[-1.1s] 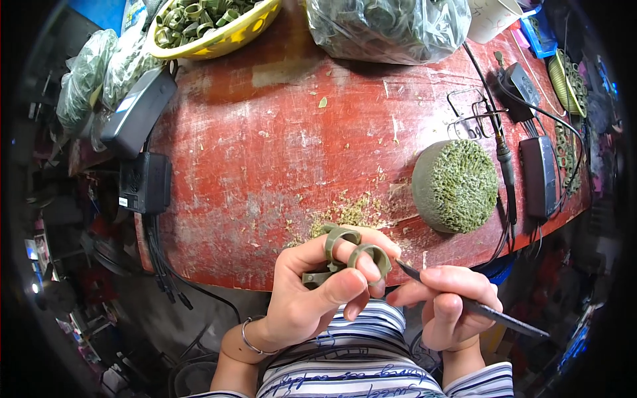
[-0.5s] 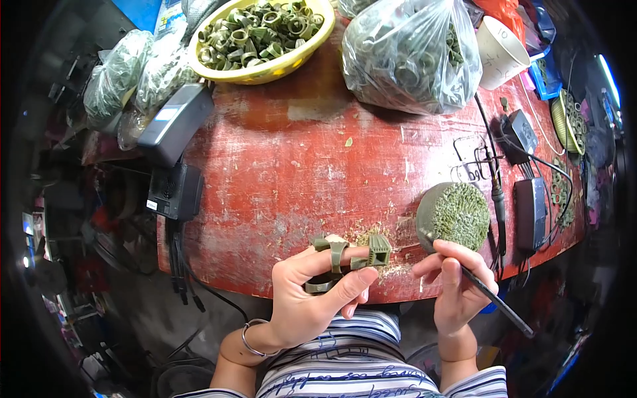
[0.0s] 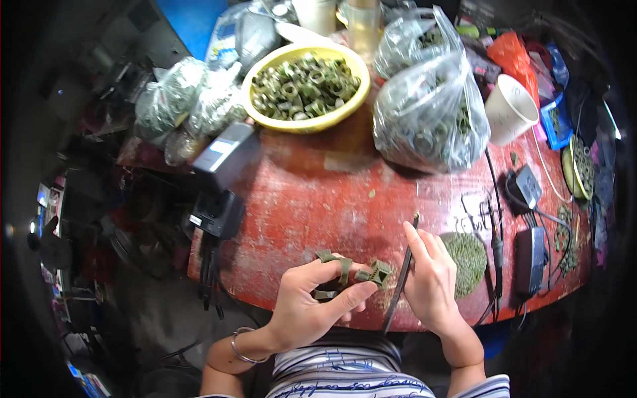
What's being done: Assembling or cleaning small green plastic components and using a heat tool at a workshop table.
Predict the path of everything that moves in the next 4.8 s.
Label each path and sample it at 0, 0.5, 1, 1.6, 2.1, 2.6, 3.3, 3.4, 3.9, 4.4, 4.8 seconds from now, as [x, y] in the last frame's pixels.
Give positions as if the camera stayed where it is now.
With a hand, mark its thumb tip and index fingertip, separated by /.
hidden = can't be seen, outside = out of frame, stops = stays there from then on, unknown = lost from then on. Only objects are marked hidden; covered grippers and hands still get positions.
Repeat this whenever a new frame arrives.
bunch of green plastic rings: [350, 274] [306, 85] hidden hidden hidden hidden hidden hidden hidden hidden hidden
flat metal file: [401, 276] [390, 215] [383, 221] stops
clear plastic bag of green rings: [430, 117] [430, 117] [430, 117] [427, 125] [425, 140] [420, 156] [416, 157] [415, 157] [418, 156] [433, 137] [425, 125]
left hand: [370, 288]/[370, 277] [324, 93]/[310, 86] [318, 115]/[319, 99] [447, 105]/[450, 74] [399, 127]/[401, 98] [437, 127]/[449, 118] [426, 129]/[435, 124] [426, 129]/[435, 123] [427, 132]/[433, 119] [398, 125]/[410, 80] [415, 59]/[421, 52]
right hand: [404, 256]/[410, 225] [404, 236]/[422, 200] [452, 224]/[460, 205] [473, 119]/[477, 75] [513, 165]/[502, 153] [506, 166]/[494, 151] [503, 170]/[496, 164] [502, 170]/[495, 163] [506, 167]/[498, 162] [519, 127]/[508, 126] [500, 79]/[483, 63]

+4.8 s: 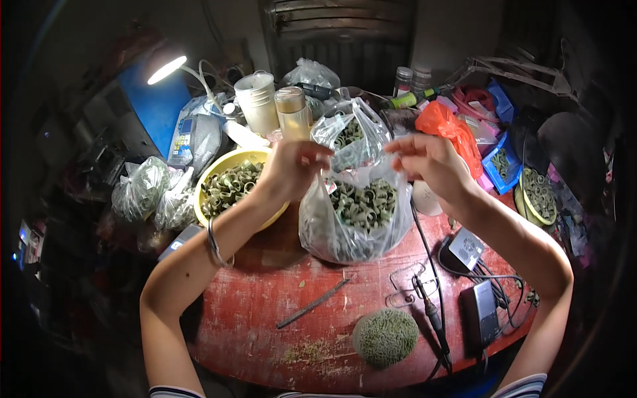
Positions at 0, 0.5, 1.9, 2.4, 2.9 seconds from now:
clear plastic bag of green rings: [355, 211] [359, 212] [361, 220] [375, 223] hidden
clear plastic bag of green rings: [350, 133] [350, 133] [341, 137] [340, 120] [250, 101]
left hand: [323, 165]/[330, 155] [329, 169]/[332, 157] [378, 165]/[372, 151] [410, 129]/[419, 108] unknown
right hand: [405, 165]/[388, 154] [405, 166]/[390, 152] [354, 108]/[364, 107] [357, 62]/[350, 63] outside

